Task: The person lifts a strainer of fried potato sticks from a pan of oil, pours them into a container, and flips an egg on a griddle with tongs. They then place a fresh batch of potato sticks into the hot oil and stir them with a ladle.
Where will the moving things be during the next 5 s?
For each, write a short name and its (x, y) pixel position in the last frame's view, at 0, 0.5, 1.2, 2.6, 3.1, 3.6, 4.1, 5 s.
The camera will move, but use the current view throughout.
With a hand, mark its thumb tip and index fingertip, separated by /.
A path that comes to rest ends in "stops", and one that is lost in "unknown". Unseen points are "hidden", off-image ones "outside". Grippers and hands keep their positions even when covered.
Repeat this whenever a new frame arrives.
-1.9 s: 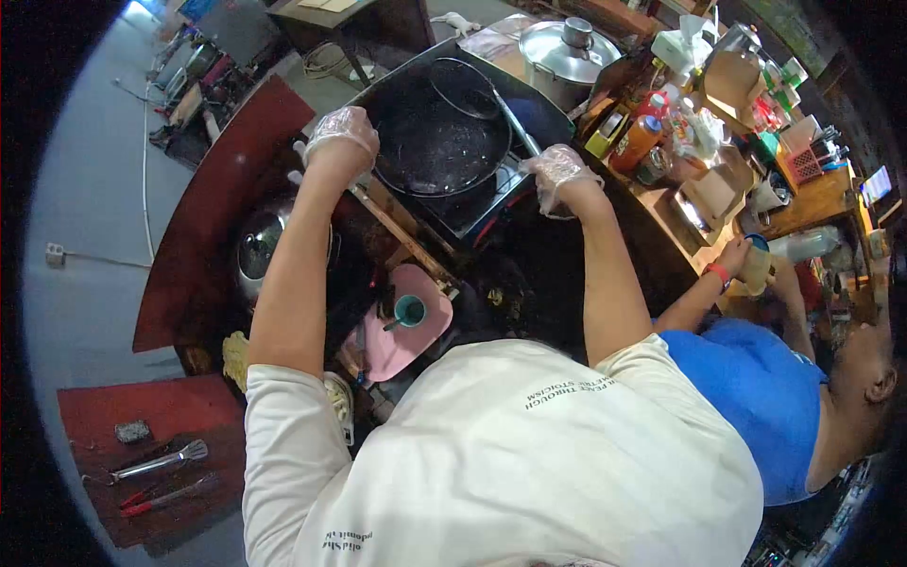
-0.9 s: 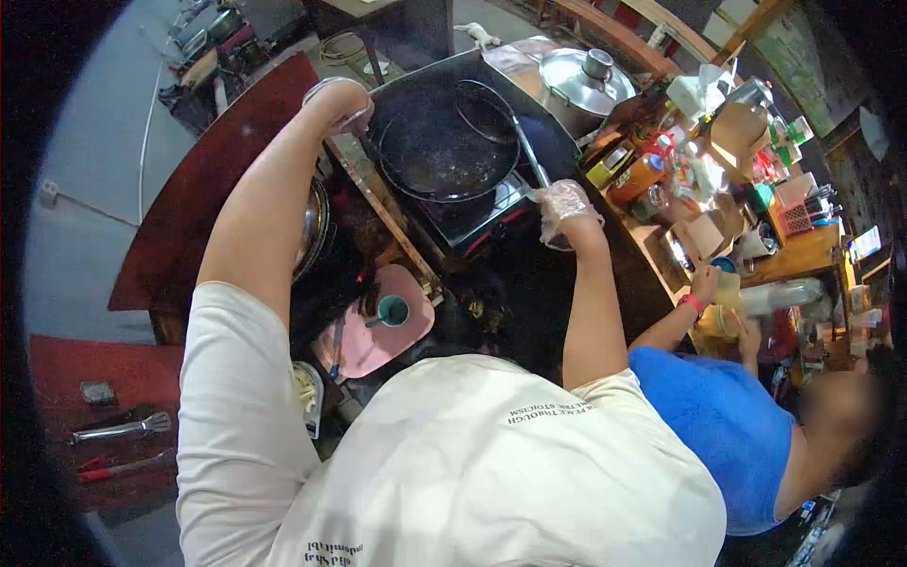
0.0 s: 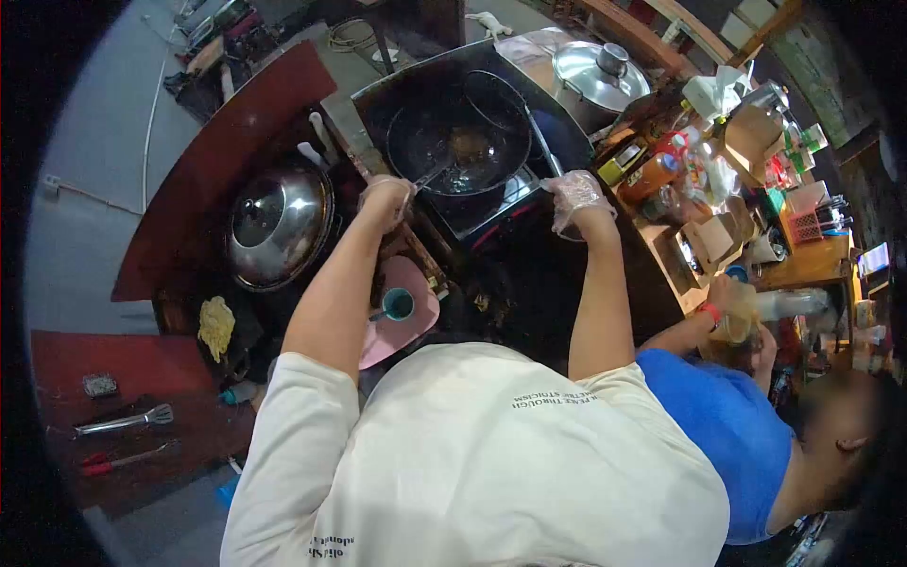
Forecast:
long metal spatula: (445, 164) (453, 148) (454, 141) (479, 169) (483, 179) (485, 183) (480, 188) (475, 191)
wire mesh strainer with steel handle: (506, 106) (510, 102) (513, 101) (514, 96) (512, 98) (512, 100) (511, 104) (503, 125)
left hand: (412, 186)/(406, 198) (431, 178)/(429, 190) (422, 178)/(421, 179) (454, 211)/(457, 233) (466, 231)/(467, 251) (471, 240)/(472, 259) (463, 241)/(458, 262) (452, 247)/(450, 270)
right hand: (550, 206)/(546, 196) (550, 221)/(551, 196) (546, 208)/(552, 192) (550, 191)/(564, 195) (550, 188)/(566, 193) (552, 182)/(567, 191) (550, 193)/(562, 197) (548, 214)/(552, 206)

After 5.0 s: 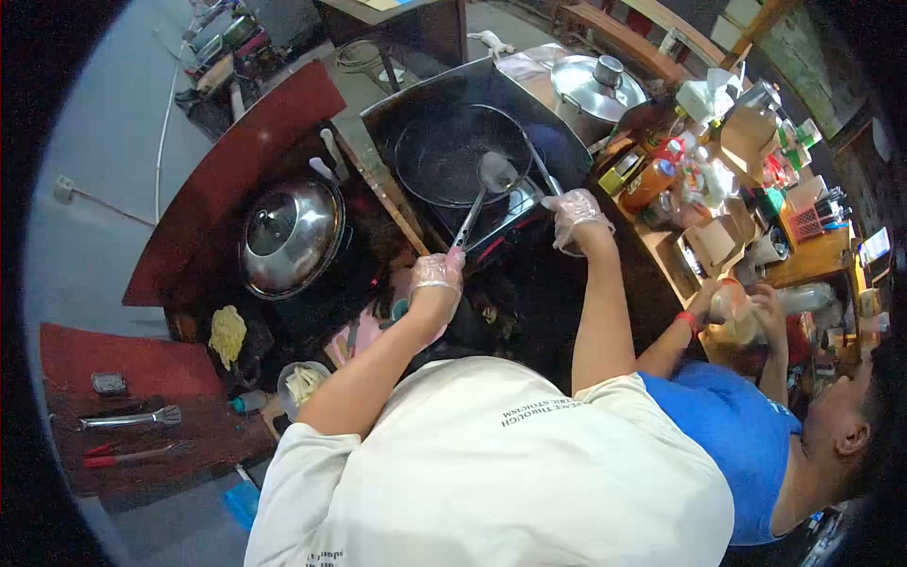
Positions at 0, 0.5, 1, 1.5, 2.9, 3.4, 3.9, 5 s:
long metal spatula: (479, 200) (469, 204) (453, 210) (426, 237) (466, 314) (476, 337) (474, 351) (479, 328)
wire mesh strainer with steel handle: (505, 139) (505, 142) (490, 145) (481, 150) stops
black plastic trash bag with scraps: (492, 312) (492, 312) (492, 312) (492, 312) (512, 336) (515, 342) stops
left hand: (458, 253)/(456, 276) (444, 248)/(442, 265) (421, 251)/(418, 269) (383, 268)/(382, 281) (388, 347)/(387, 360) (415, 366)/(412, 373) (447, 363)/(445, 363) (432, 352)/(434, 354)
right hand: (549, 220)/(553, 213) (549, 207)/(549, 204) (559, 183)/(553, 191) (547, 317)/(543, 319) (554, 337)/(549, 339) (564, 338)/(554, 338) stops

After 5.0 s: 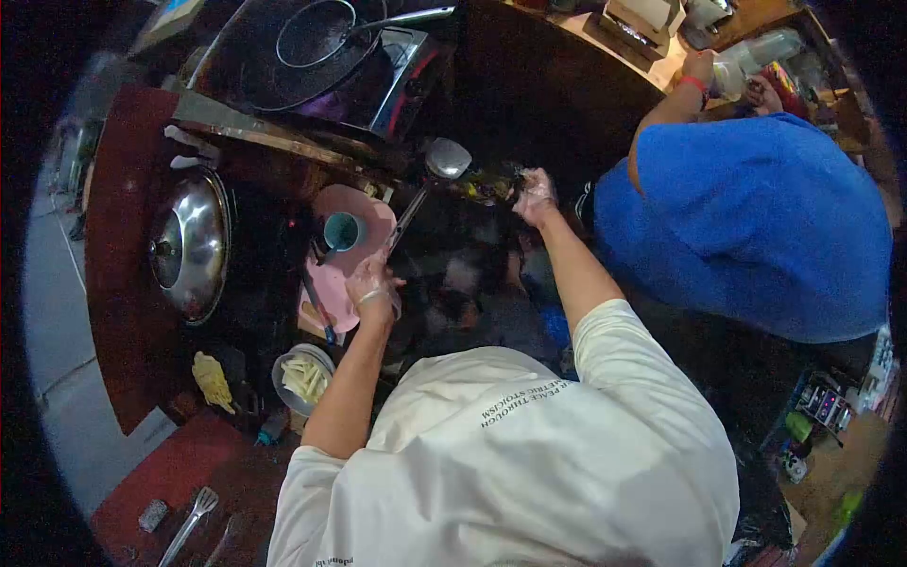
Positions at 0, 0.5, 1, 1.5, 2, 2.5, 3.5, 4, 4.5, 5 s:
long metal spatula: (421, 196) (410, 162) (197, 121) (187, 81) (213, 63) (254, 75) (305, 58) (297, 46) (264, 41) (261, 56)
wire mesh strainer with steel handle: (329, 31) (329, 31) (329, 31) (329, 31) (316, 27) (322, 6) outside outside outside outside
black plastic trash bag with scraps: (486, 189) (463, 190) (447, 208) stops
left hand: (384, 255)/(388, 255) (341, 276)/(350, 267) (177, 232)/(189, 228) (143, 113)/(145, 117) (167, 58)/(167, 68) (186, 94)/(183, 105) (317, 111)/(296, 113) (278, 90)/(279, 91) (245, 95)/(245, 95) (240, 118)/(242, 120)
right hand: (531, 167)/(521, 173) (508, 178)/(510, 180) (482, 219)/(484, 217) (456, 54)/(441, 82) (375, 2)/(380, 8) (391, 29)/(391, 28) outside outside (413, 3)/outside (418, 27)/(430, 19)

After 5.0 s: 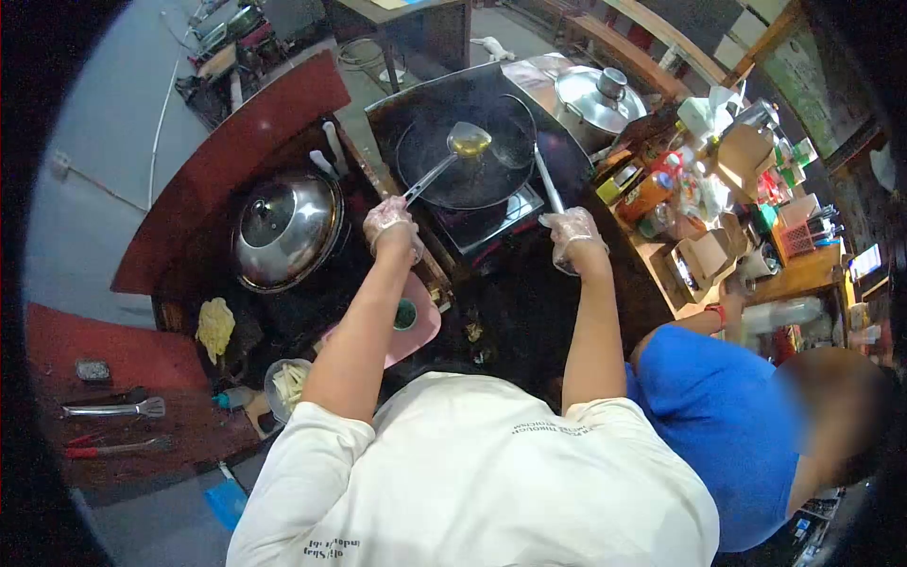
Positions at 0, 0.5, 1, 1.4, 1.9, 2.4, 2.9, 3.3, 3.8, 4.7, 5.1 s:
long metal spatula: (444, 164) (444, 171) (445, 173) (447, 174) (445, 177) (436, 183) (432, 197) (434, 200) (439, 207) (451, 199) (449, 195)
wire mesh strainer with steel handle: (517, 137) (516, 147) (513, 146) (513, 146) (510, 147) (510, 150) (513, 151) (512, 154) stops
left hand: (402, 197)/(402, 199) (398, 209)/(400, 214) (402, 218)/(398, 221) (399, 222)/(398, 223) (395, 224)/(400, 225) (394, 228)/(395, 231) (392, 229)/(387, 231) (389, 229)/(390, 232) (389, 224)/(390, 226) (390, 209)/(393, 208) (392, 204)/(390, 205)
right hand: (547, 224)/(558, 224) (542, 232)/(551, 238) (537, 230)/(550, 237) (538, 234)/(551, 235) (537, 232)/(549, 237) (542, 236)/(551, 241) (545, 238)/(550, 241) (548, 238)/(553, 243) (548, 246)/(547, 243) (558, 258)/(546, 239) (549, 236)/(555, 240)

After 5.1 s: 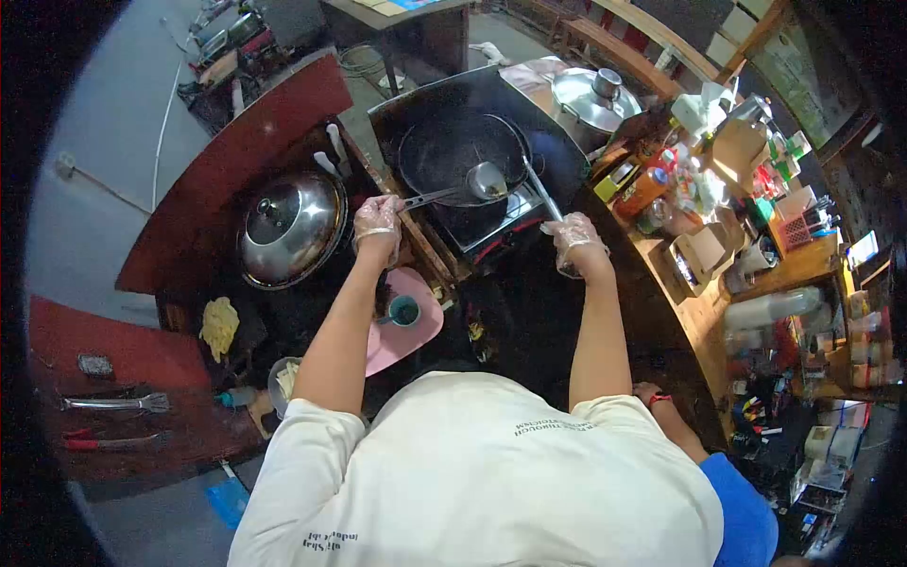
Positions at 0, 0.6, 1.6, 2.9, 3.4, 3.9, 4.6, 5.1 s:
long metal spatula: (451, 191) (451, 191) (446, 204) (472, 315) (483, 342) (482, 345) (457, 338) (454, 328)
wire mesh strainer with steel handle: (505, 153) (506, 154) (480, 152) stops
black plastic trash bag with scraps: (480, 337) (480, 337) (480, 337) (504, 336) (515, 342) (510, 347) (499, 344) (498, 343)
left hand: (395, 200)/(394, 202) (397, 203)/(398, 204) (377, 225)/(381, 226) (396, 333)/(395, 331) (454, 356)/(458, 348) (454, 365)/(461, 360) (433, 359)/(440, 350) (422, 345)/(425, 337)
right hand: (548, 229)/(554, 233) (543, 222)/(549, 234) (568, 224)/(561, 220) (533, 346)/(535, 341) (550, 342)/(547, 342) (545, 348)/(544, 347) stops

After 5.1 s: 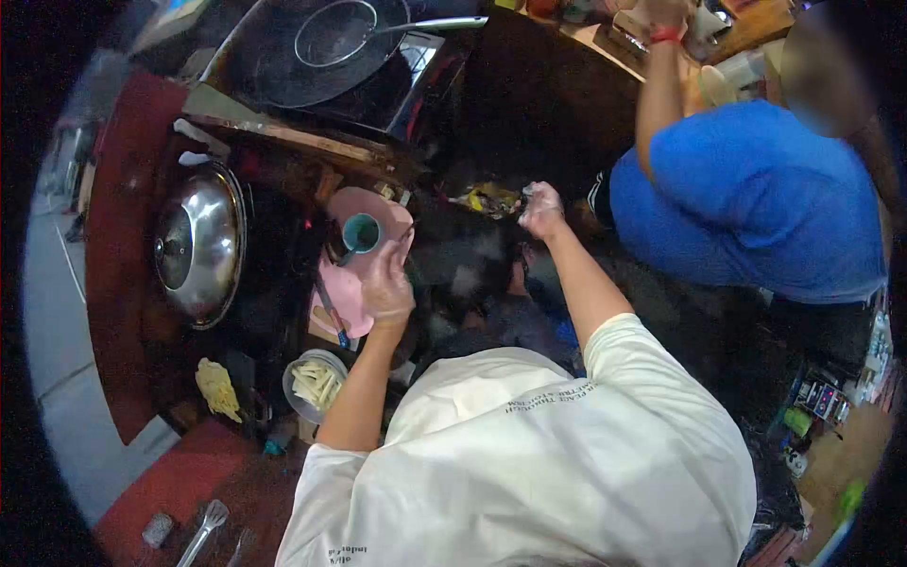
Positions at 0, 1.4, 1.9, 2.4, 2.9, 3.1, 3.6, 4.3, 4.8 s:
long metal spatula: (422, 215) (226, 93) (250, 47) (271, 49) (305, 49) (302, 36) (292, 50) (238, 70) (238, 76)
wire mesh strainer with steel handle: (349, 31) (349, 31) (349, 31) (343, 31) (344, 25) (345, 24) (344, 27) (322, 17) (322, 17)
black plastic trash bag with scraps: (485, 204) (459, 208) (446, 186) stops
left hand: (399, 257)/(396, 247) (191, 183)/(194, 181) (223, 98)/(219, 103) (241, 92)/(240, 96) (267, 99)/(270, 94) (262, 91)/(263, 88) (250, 109)/(252, 107) (241, 109)/(231, 107) (240, 107)/(231, 109)
right hand: (534, 185)/(532, 188) (493, 228)/(494, 229) outside (444, 24)/(450, 34) (437, 22)/(448, 33) (439, 26)/(447, 40) (438, 31)/(447, 43) (447, 90)/(444, 104) (435, 92)/(431, 101)

